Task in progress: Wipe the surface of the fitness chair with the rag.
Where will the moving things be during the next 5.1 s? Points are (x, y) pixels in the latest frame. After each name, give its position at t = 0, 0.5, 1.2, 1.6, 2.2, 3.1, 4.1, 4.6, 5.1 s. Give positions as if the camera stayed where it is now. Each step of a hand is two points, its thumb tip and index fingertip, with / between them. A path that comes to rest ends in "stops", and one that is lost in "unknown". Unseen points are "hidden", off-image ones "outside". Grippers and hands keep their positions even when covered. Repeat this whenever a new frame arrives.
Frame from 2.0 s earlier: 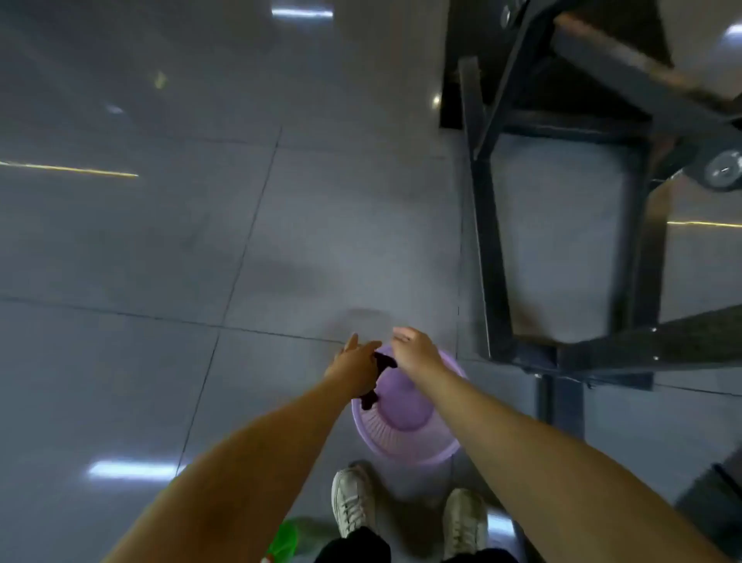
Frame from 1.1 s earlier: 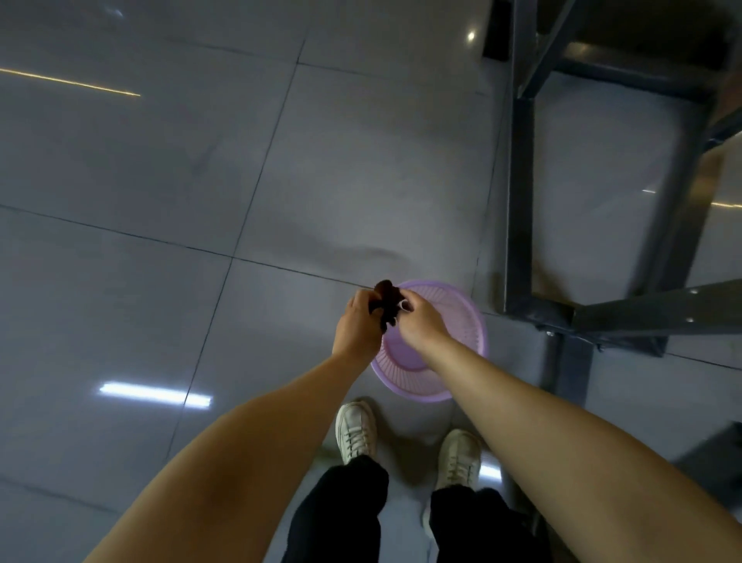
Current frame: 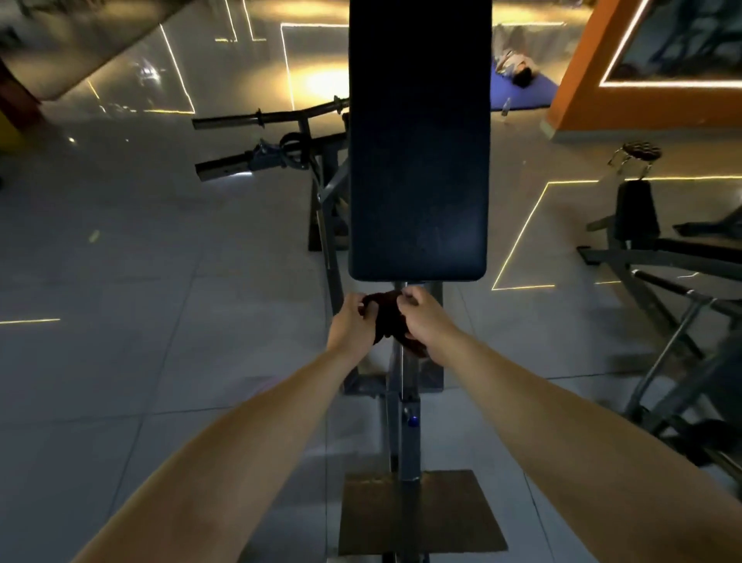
dark maroon rag: (390, 318) (462, 249) (595, 165) (564, 94) (490, 40) outside (412, 7) outside outside
left hand: (370, 301)/(370, 300) (456, 235)/(449, 238) (593, 144)/(575, 139) (569, 97)/(557, 87) (489, 48)/(478, 20) (467, 1)/outside (410, 6)/outside (385, 3)/outside outside
right hand: (400, 296)/(396, 291) (481, 214)/(471, 215) (606, 139)/(590, 147) (573, 79)/(566, 82) (499, 25)/(491, 20) outside outside (430, 1)/outside outside

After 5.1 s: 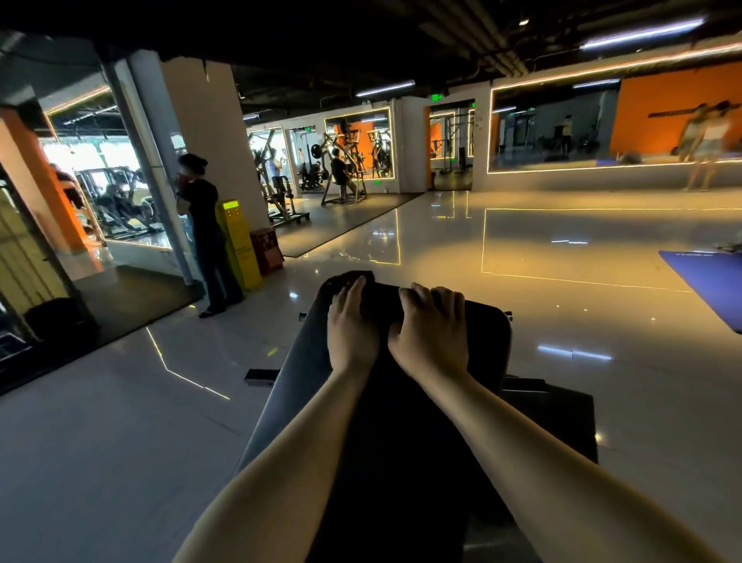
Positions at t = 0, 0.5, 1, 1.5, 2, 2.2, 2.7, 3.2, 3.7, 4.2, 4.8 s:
dark maroon rag: (350, 288) (353, 293) (368, 320) (465, 335) (486, 350) (484, 366) (476, 384) (457, 333) (423, 312) (350, 303) (314, 316)
left hand: (367, 305)/(362, 279) (366, 315)/(361, 282) (372, 335)/(368, 297) (486, 361)/(490, 329) (475, 384)/(470, 346) (468, 397)/(471, 364) (458, 423)/(445, 379) (434, 359)/(417, 327) (394, 347)/(378, 317) (344, 339)/(333, 316) (314, 348)/(294, 317)
right hand: (399, 322)/(406, 300) (435, 324)/(436, 301) (454, 326)/(453, 304) (484, 332)/(478, 309) (504, 326)/(490, 316) (483, 381)/(484, 354) (493, 365)/(483, 345) (473, 312)/(458, 285) (435, 310)/(435, 286) (357, 305)/(350, 281) (297, 324)/(290, 313)

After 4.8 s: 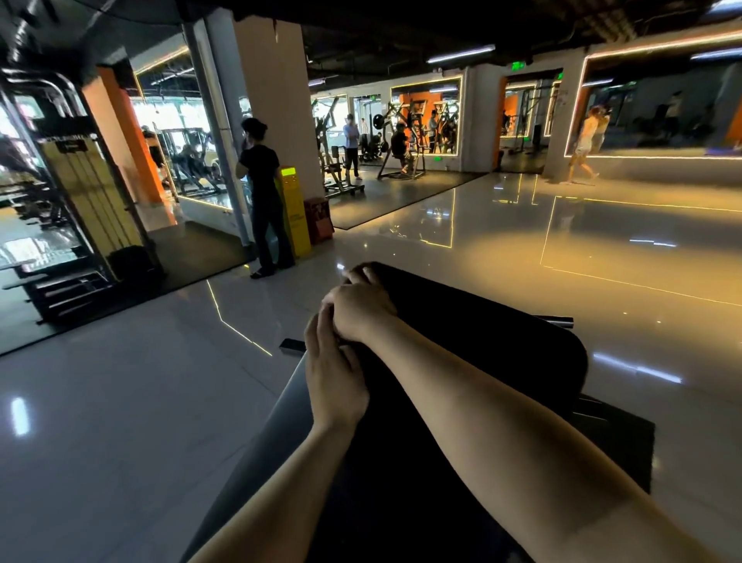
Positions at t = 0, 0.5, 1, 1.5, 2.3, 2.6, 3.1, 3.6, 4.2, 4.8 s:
dark maroon rag: (348, 304) (345, 322) (384, 353) (403, 371) (456, 395) (512, 437) (596, 491) (524, 495) (516, 510) (523, 535)
left hand: (342, 343)/(324, 304) (344, 361)/(332, 325) (360, 346)/(351, 317) (399, 382)/(389, 341) (445, 403)/(426, 357) (517, 473)/(502, 416) (614, 562)/(605, 475) (506, 559)/(482, 490) (499, 546)/(476, 490) (493, 558)/(482, 498)
right hand: (327, 311)/(323, 297) (346, 327)/(346, 298) (417, 342)/(406, 319) (426, 367)/(415, 343) (518, 399)/(523, 348) (546, 435)/(530, 379) (609, 476)/(603, 453) (555, 522)/(531, 469) (545, 520)/(518, 471) outside/(509, 540)

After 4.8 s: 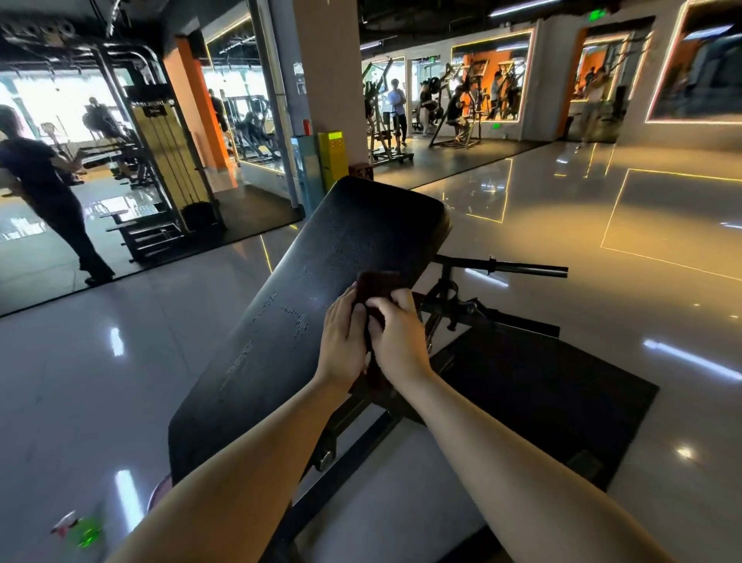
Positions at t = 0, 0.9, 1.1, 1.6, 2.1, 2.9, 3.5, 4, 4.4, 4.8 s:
dark maroon rag: (377, 300) (366, 291) (339, 318) (311, 319) (346, 306) (344, 286) (328, 283) (311, 266) (291, 267) (304, 250)
left hand: (356, 305)/(362, 286) (323, 353)/(333, 318) (315, 347)/(328, 317) (299, 318)/(306, 296) (359, 309)/(358, 277) (345, 282)/(344, 264) (330, 274)/(334, 259) (317, 267)/(315, 244) (278, 277)/(285, 257) (299, 248)/(306, 232)
right hand: (369, 315)/(369, 301) (372, 294)/(380, 279) (343, 328)/(349, 311) (317, 291)/(325, 276) (369, 255)/(366, 244) (365, 264)/(362, 256) (341, 252)/(338, 241) (318, 259)/(321, 243) (298, 267)/(307, 252) (301, 266)/(311, 245)

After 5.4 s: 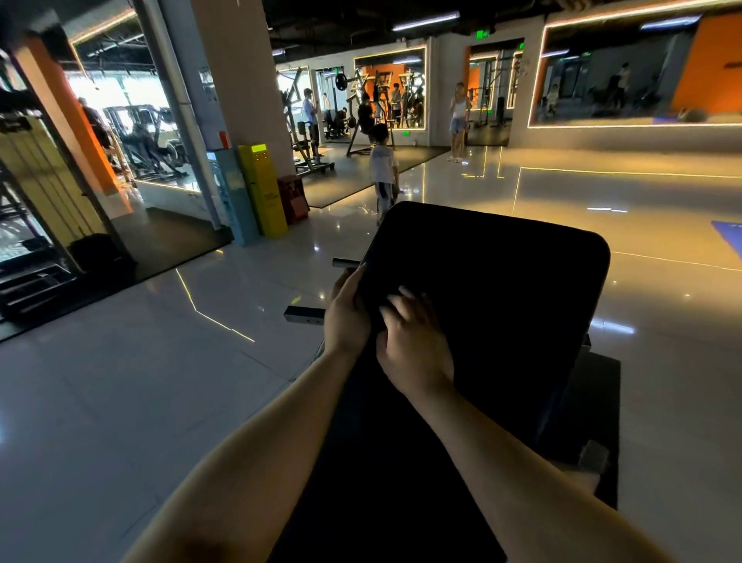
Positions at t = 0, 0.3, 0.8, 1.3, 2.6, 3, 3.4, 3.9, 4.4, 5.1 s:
dark maroon rag: (365, 296) (337, 346) (351, 342) (370, 371) (491, 418) (467, 443) (488, 426) (483, 453) (490, 510) outside
left hand: (362, 292)/(366, 267) (325, 348)/(330, 324) (344, 337)/(343, 317) (357, 364)/(350, 342) (509, 427)/(459, 372) (439, 483)/(442, 440) (448, 511)/(439, 447) (440, 519)/(437, 452) (458, 533)/(444, 464) outside/(437, 549)
right hand: (384, 332)/(385, 308) (384, 333)/(380, 321) (381, 356)/(375, 342) (422, 403)/(413, 383) (507, 397)/(484, 382) (466, 474)/(456, 412) (517, 446)/(487, 400) (526, 491)/(489, 448) (524, 558)/(493, 528) outside

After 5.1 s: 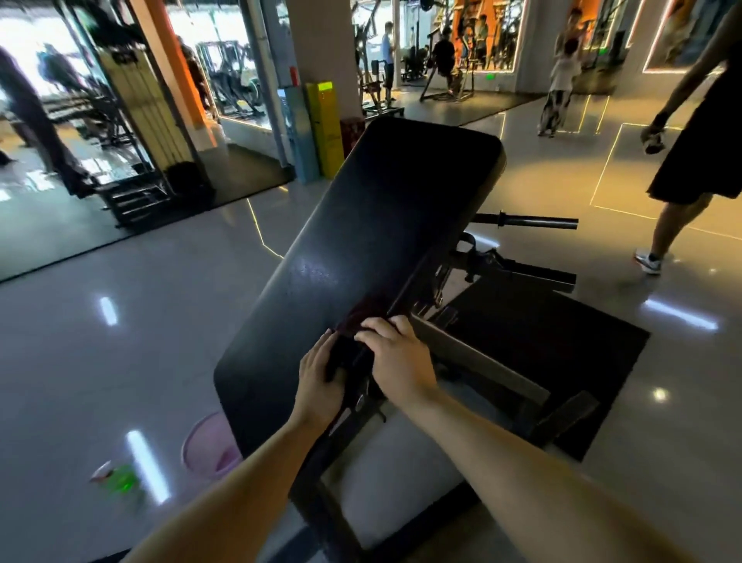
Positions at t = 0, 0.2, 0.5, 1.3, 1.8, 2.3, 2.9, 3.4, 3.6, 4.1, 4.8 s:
dark maroon rag: (362, 331) (392, 274) (351, 329) (326, 361) (324, 310) (334, 283) (308, 319) (292, 299) (267, 326) (291, 285) (267, 280)
left hand: (338, 369)/(338, 333) (343, 368)/(339, 335) (338, 380)/(338, 348) (334, 387)/(326, 363) (314, 397)/(292, 368) (308, 391)/(294, 352) (325, 333)/(311, 304) (308, 333)/(309, 299) (287, 348)/(283, 320) (304, 325)/(305, 291) (281, 312)/(278, 282)
right hand: (382, 350)/(357, 333) (412, 290)/(396, 264) (371, 366)/(354, 351) (345, 379)/(330, 378) (339, 334)/(324, 313) (349, 286)/(341, 267) (336, 300)/(312, 286) (339, 307)/(337, 290) (338, 308)/(338, 292) (338, 297)/(340, 270) (318, 291)/(322, 269)

